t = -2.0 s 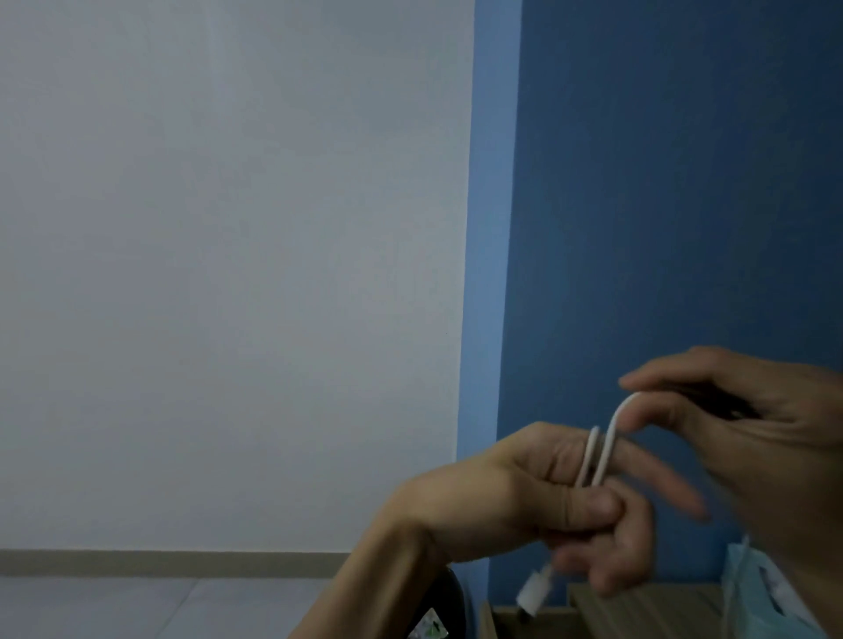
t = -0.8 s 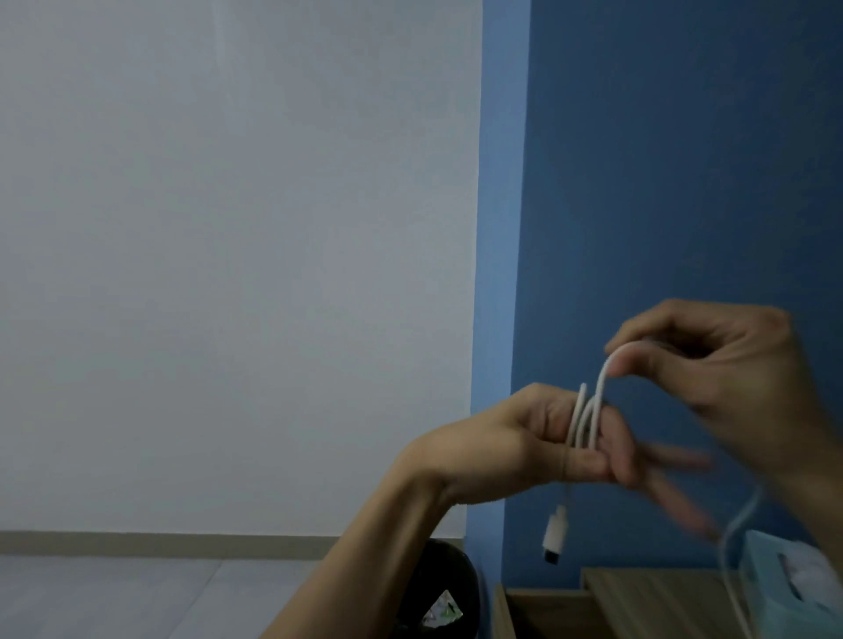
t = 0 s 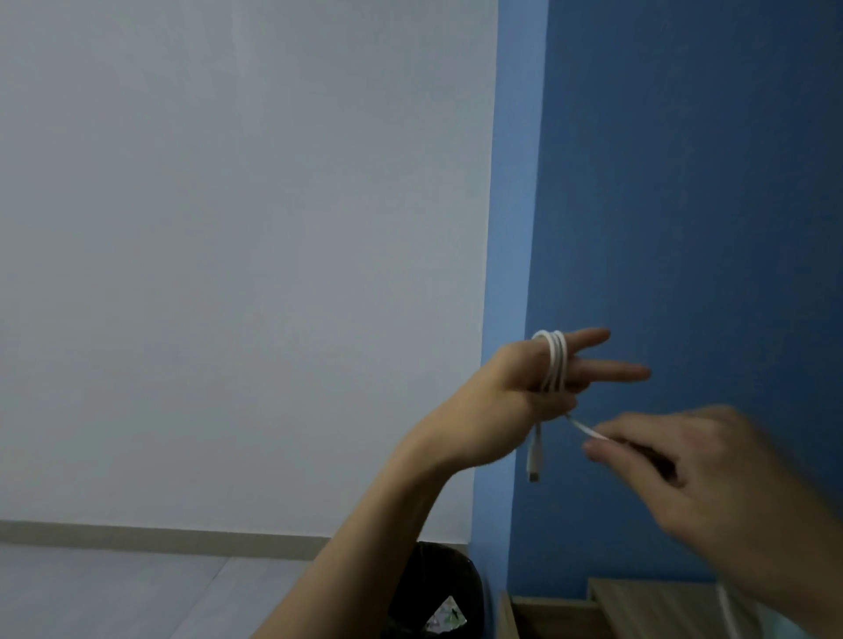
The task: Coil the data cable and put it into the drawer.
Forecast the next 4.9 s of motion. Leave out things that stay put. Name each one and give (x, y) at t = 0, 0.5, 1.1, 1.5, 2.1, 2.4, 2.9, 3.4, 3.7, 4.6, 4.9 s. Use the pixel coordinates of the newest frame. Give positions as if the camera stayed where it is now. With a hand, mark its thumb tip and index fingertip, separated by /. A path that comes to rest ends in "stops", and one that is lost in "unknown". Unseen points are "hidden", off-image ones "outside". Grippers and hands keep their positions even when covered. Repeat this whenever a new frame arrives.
white data cable: (555, 362) (593, 399) (545, 362) (582, 406) (523, 356) (582, 424) (549, 371) (580, 396) (537, 365) (543, 423) (529, 429)
left hand: (565, 402)/(625, 355) (618, 442)/(681, 446) (565, 408)/(607, 374) (604, 416)/(647, 448) (545, 390)/(576, 346) (600, 437)/(636, 479) (575, 391)/(604, 335) (590, 404)/(622, 432) (548, 367)/(563, 394) (572, 366)/(565, 471) (550, 363)/(559, 441)
right hand: (581, 457)/(605, 489) (628, 332)/(618, 342) (583, 461)/(596, 480) (595, 369)/(603, 384) (545, 491)/(526, 519) (609, 383)/(606, 407) (551, 433)/(544, 461) (628, 385)/(636, 392) (627, 394)/(623, 386) (571, 419)/(580, 453) (567, 412)/(558, 450)

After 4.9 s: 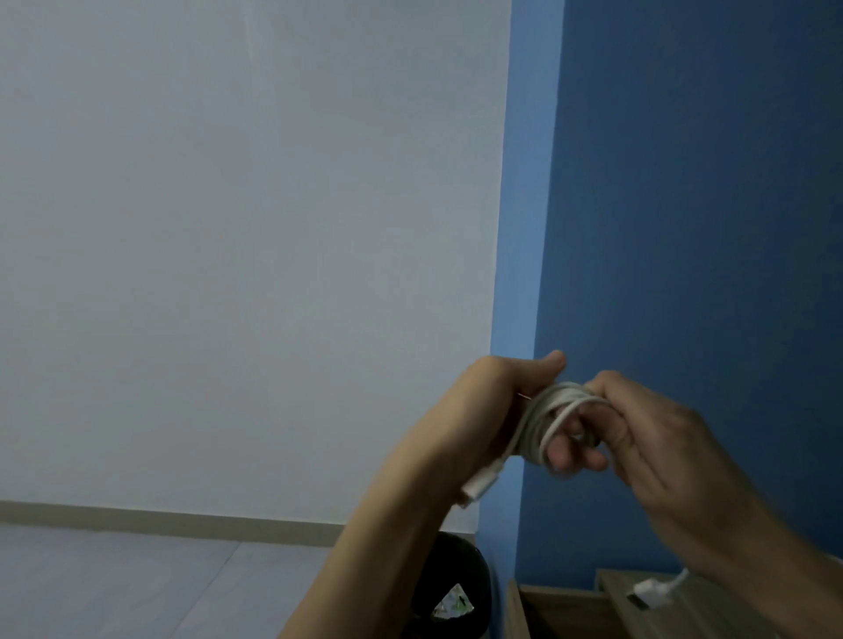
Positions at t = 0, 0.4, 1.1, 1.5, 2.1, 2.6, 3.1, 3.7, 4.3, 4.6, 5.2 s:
white data cable: (551, 415) (597, 386) (608, 379) (606, 384) (571, 404) (593, 403) (581, 446) (591, 478) (553, 415) (585, 403) (609, 399)
left hand: (572, 349)/(582, 428) (587, 391)/(580, 409) (542, 342)/(551, 363) (604, 406)/(580, 378) (575, 415)/(560, 393) (566, 394)/(567, 379) (549, 384)/(562, 378) (593, 426)/(607, 400) (558, 380)/(566, 375) (582, 362)/(572, 397) (607, 359)/(605, 389)
right hand: (592, 397)/(580, 437) (619, 379)/(617, 420) (644, 360)/(630, 413) (650, 371)/(616, 422) (583, 386)/(575, 440) (563, 391)/(601, 444) (602, 406)/(541, 437) (577, 401)/(574, 469) (697, 377)/(675, 438) (718, 407)/(629, 358) (581, 412)/(635, 384)

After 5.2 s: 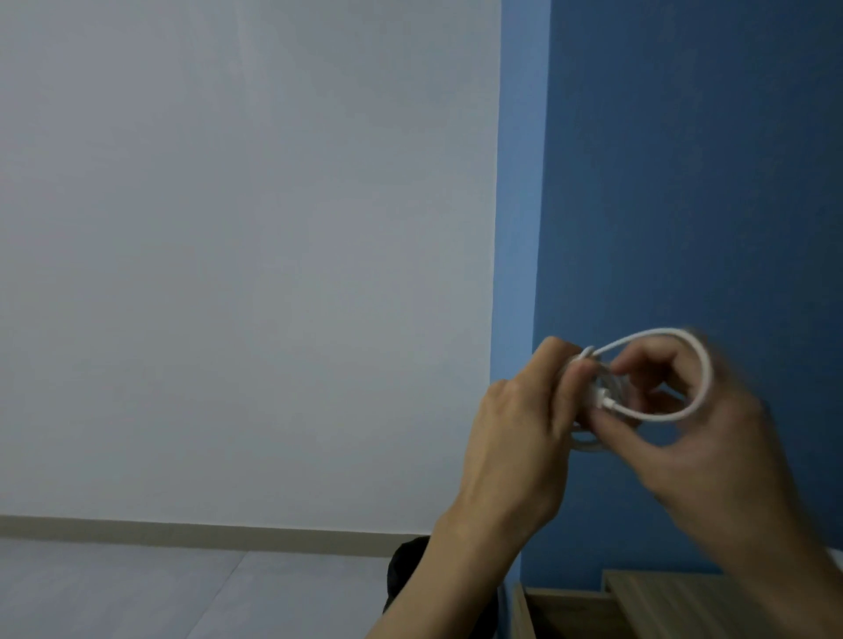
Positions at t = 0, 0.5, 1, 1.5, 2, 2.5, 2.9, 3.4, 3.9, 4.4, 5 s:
white data cable: (599, 393) (591, 394) (606, 401) (595, 408) (504, 384) (572, 394) (579, 425) (580, 388) (571, 383) (504, 370) (589, 415)
left hand: (595, 353)/(596, 383) (581, 360)/(584, 391) (596, 365)/(612, 393) (600, 364)/(606, 384) (496, 352)/(515, 368) (568, 351)/(575, 371) (583, 358)/(590, 384) (575, 356)/(588, 371) (565, 349)/(564, 366) (497, 336)/(501, 358) (544, 370)/(566, 383)
right hand: (571, 406)/(623, 377) (599, 403)/(628, 395) (563, 391)/(599, 383) (637, 439)/(578, 410) (655, 480)/(621, 470) (590, 415)/(586, 399) (584, 413)/(579, 428) (605, 396)/(584, 350) (580, 432)/(555, 426) (612, 484)/(589, 482) (607, 368)/(576, 397)

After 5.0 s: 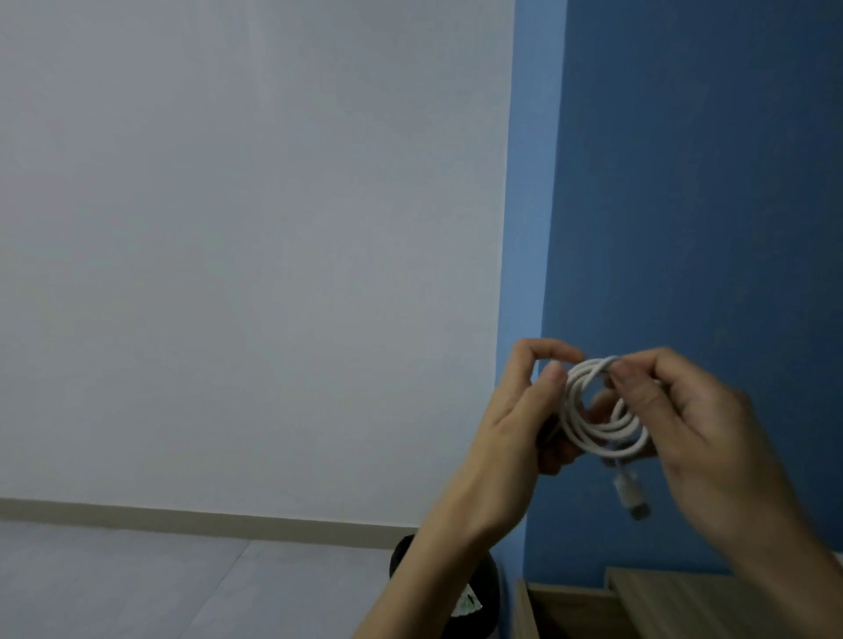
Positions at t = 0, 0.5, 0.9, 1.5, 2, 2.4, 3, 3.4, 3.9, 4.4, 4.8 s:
white data cable: (606, 408) (628, 422) (602, 419) (587, 430) (594, 425) (572, 437) (553, 396) (535, 394) (569, 409) (584, 400) (586, 396)
left hand: (560, 362)/(581, 377) (510, 452)/(561, 465) (597, 441)/(560, 405) (586, 409)/(594, 418) (563, 442)/(566, 437) (530, 444)/(530, 442) (570, 354)/(573, 359) (541, 349)/(541, 372) (554, 350)/(581, 365) (584, 382)/(606, 367) (588, 387)/(603, 378)
right hand: (629, 360)/(592, 391) (669, 369)/(604, 378) (612, 373)/(590, 388) (591, 377)/(576, 390) (624, 392)/(570, 382) (560, 405)/(562, 410) (633, 454)/(613, 371) (607, 481)/(618, 480) (631, 463)/(582, 449) (595, 411)/(579, 396) (606, 473)/(560, 381)

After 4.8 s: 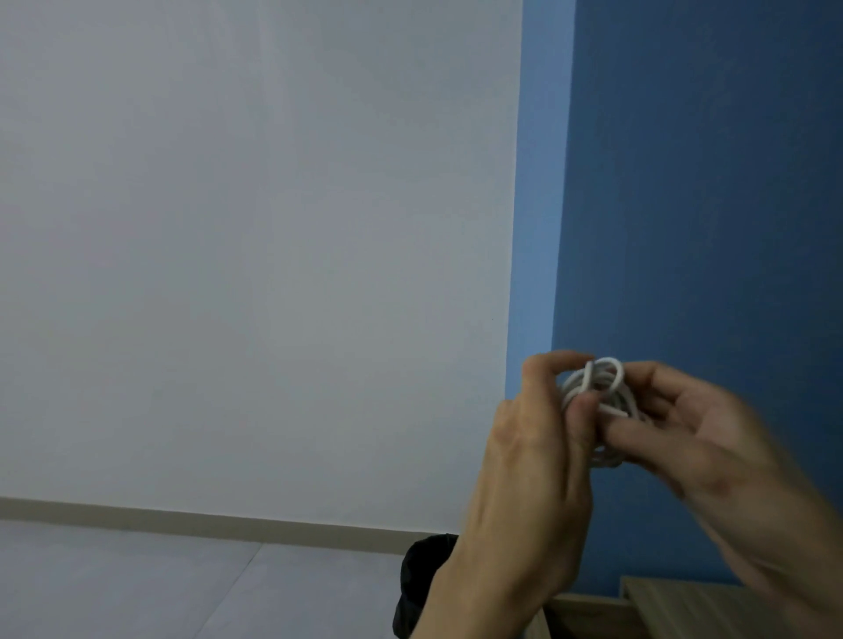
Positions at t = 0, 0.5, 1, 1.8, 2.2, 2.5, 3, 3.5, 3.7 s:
white data cable: (601, 402) (613, 424) (569, 416) (593, 460) (613, 466) (626, 462) (627, 486) (647, 598) (648, 615)
left hand: (603, 393)/(617, 384) (618, 424)/(601, 421) (560, 385)/(570, 398) (580, 421)/(595, 437) (597, 431)/(616, 447) (603, 448)/(625, 465) (601, 472)/(641, 478) (622, 572)/(654, 588) (595, 567)/(653, 598)
right hand: (623, 482)/(573, 386) (576, 429)/(559, 413) (702, 475)/(627, 430) (656, 470)/(581, 439) (624, 464)/(598, 444) (646, 455)/(625, 430) (670, 487)/(614, 465) (666, 561)/(643, 563) (663, 580)/(652, 583)

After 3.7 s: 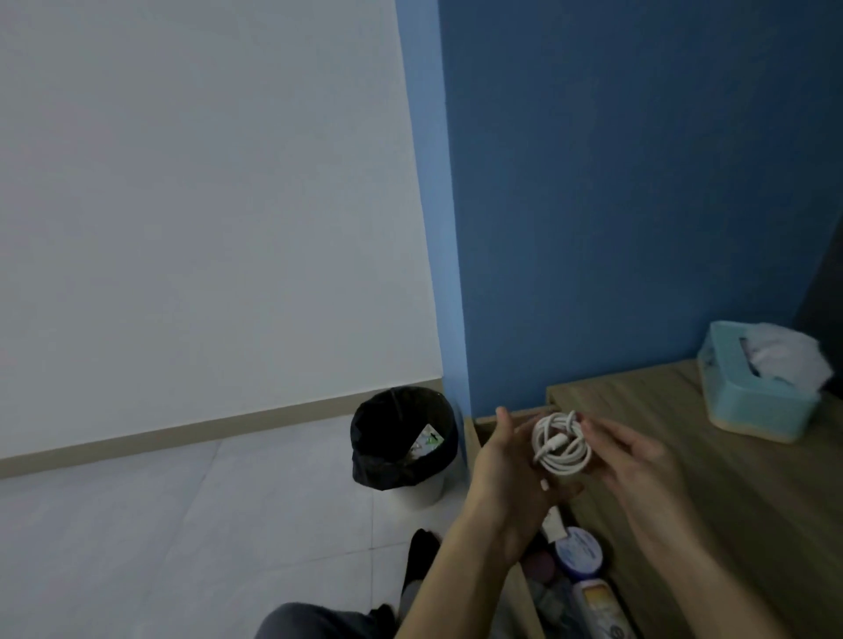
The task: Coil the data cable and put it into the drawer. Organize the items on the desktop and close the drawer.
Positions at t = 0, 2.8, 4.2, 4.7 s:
right hand: (576, 409)/(566, 409) (660, 509)/(660, 511) unknown

